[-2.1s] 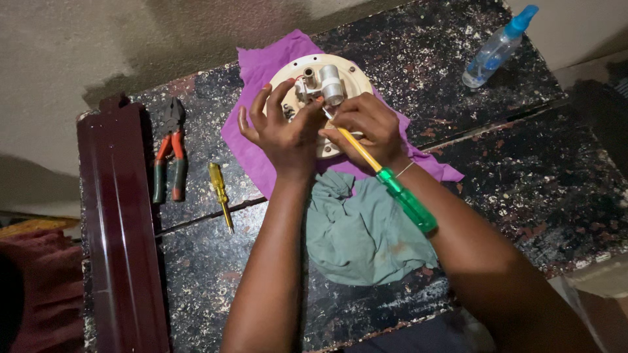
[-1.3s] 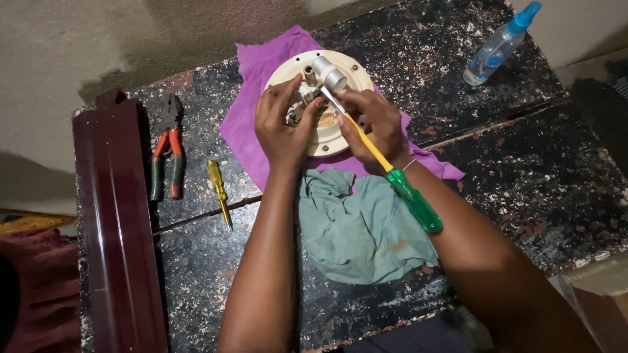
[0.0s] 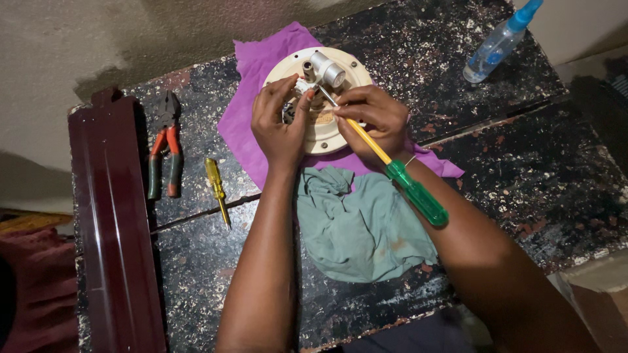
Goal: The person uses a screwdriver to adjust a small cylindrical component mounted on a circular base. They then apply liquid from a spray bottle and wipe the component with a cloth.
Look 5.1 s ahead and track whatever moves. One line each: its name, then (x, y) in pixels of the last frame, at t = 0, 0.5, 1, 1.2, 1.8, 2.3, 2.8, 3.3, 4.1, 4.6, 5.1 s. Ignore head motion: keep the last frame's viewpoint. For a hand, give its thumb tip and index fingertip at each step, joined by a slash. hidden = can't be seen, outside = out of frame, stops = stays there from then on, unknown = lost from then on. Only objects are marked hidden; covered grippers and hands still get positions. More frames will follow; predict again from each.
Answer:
green-handled screwdriver with yellow shaft: (387, 161) (407, 131) (412, 118) (410, 125) (406, 137) (407, 134) (381, 156) (377, 160) (362, 165) (356, 154) (359, 153)
left hand: (310, 94)/(296, 77) (309, 95)/(294, 76) (308, 95)/(295, 77) (320, 95)/(287, 66) (338, 104)/(333, 90) (334, 105)/(323, 94) (332, 106)/(303, 78) (263, 134)/(232, 120) (253, 194)/(211, 167) (268, 203)/(230, 174) (291, 174)/(251, 145)
right hand: (340, 117)/(337, 111) (344, 103)/(347, 102) (348, 105)/(346, 103) (349, 107)/(346, 109) (343, 109)/(350, 99) (345, 102)/(350, 106) (329, 123)/(337, 118) (345, 125)/(346, 119) (326, 134)/(330, 123) (328, 125)/(330, 107) (327, 123)/(334, 100)

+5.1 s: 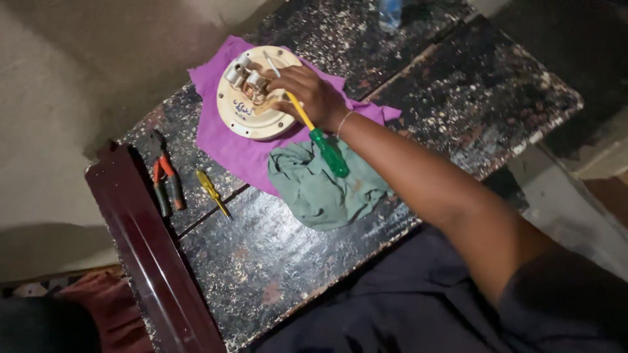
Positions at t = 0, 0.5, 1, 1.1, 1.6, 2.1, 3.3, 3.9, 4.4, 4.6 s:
green-handled screwdriver with yellow shaft: (310, 125) (337, 95) (329, 94) (329, 94) (338, 99) (333, 104) (332, 107) (335, 96) (334, 86) (334, 88)
left hand: (242, 155)/(207, 143) (269, 86)/(223, 81) (254, 93)/(237, 78) (252, 94)/(234, 78) (255, 90)/(231, 77) (251, 89)/(228, 75) (253, 89)/(232, 77) (252, 91)/(231, 80) stops
right hand: (273, 108)/(272, 88) (290, 70)/(284, 62) (279, 76)/(278, 66) (278, 77)/(277, 67) (283, 81)/(285, 80) (280, 85)/(283, 83) (280, 88)/(282, 85) (280, 83)/(279, 75) stops

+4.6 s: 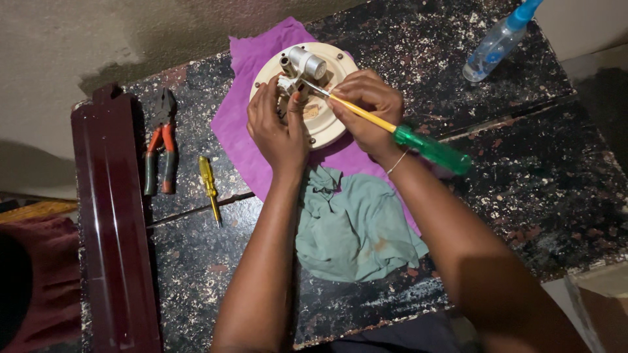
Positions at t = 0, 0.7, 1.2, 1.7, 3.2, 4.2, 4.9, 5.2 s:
green-handled screwdriver with yellow shaft: (392, 129) (370, 158) (379, 165) (390, 137) (379, 158) (376, 162) (371, 165) (371, 166)
left hand: (297, 95)/(276, 78) (298, 96)/(278, 78) (310, 96)/(279, 72) (301, 106)/(297, 100) (299, 95)/(281, 77) stops
right hand: (332, 100)/(336, 97) (332, 130)/(323, 124) (319, 124)/(323, 117) (348, 115)/(344, 104) (342, 124)/(334, 114) (341, 124)/(333, 115) (338, 127)/(330, 117) (338, 128)/(329, 118)

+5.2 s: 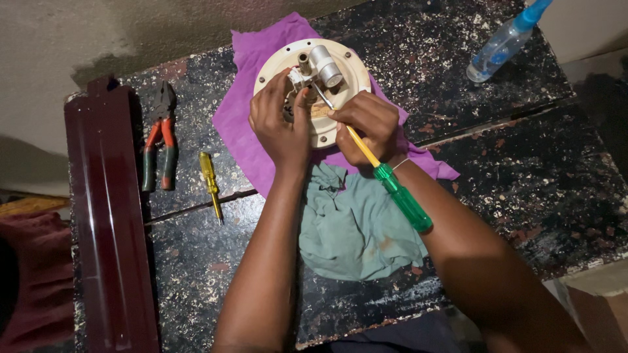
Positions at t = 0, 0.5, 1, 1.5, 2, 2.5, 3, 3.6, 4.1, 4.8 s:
green-handled screwdriver with yellow shaft: (376, 164) (375, 163) (385, 148) (369, 158) (372, 159) (382, 157) (371, 162) (379, 158) stops
right hand: (343, 126)/(335, 115) (341, 127)/(336, 114) (343, 100)/(346, 103) (327, 111)/(332, 106) (332, 116)/(329, 107) (335, 104)/(335, 100) (337, 110)/(342, 108) (332, 108)/(339, 108) (333, 108)/(341, 109) (344, 120)/(332, 117)

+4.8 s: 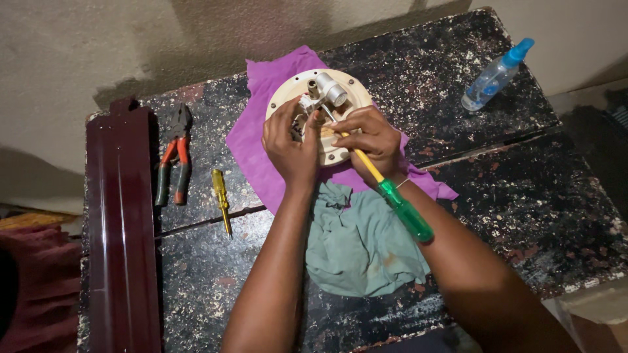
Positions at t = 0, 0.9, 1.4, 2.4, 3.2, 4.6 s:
left hand: (315, 115)/(298, 98) (317, 115)/(298, 99) (316, 115)/(298, 99) (316, 115)/(298, 99) (318, 115)/(298, 99) (312, 120)/(303, 115)
right hand: (348, 144)/(337, 141) (335, 136)/(340, 132) (329, 145)/(335, 139) (326, 142)/(339, 128) (335, 139)/(335, 132) (350, 142)/(354, 134)

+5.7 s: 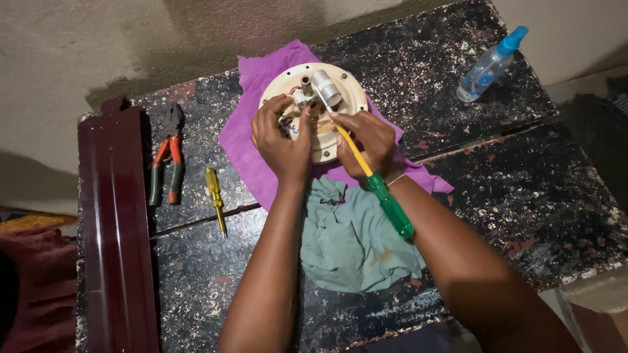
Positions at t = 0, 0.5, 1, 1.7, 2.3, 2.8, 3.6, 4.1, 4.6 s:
right hand: (342, 136)/(335, 115) (347, 141)/(339, 128) (347, 140)/(338, 127) (343, 138)/(340, 127) (341, 140)/(337, 128) (341, 142)/(338, 130) (325, 140)/(334, 131) (325, 131)/(328, 126) (329, 138)/(330, 135)

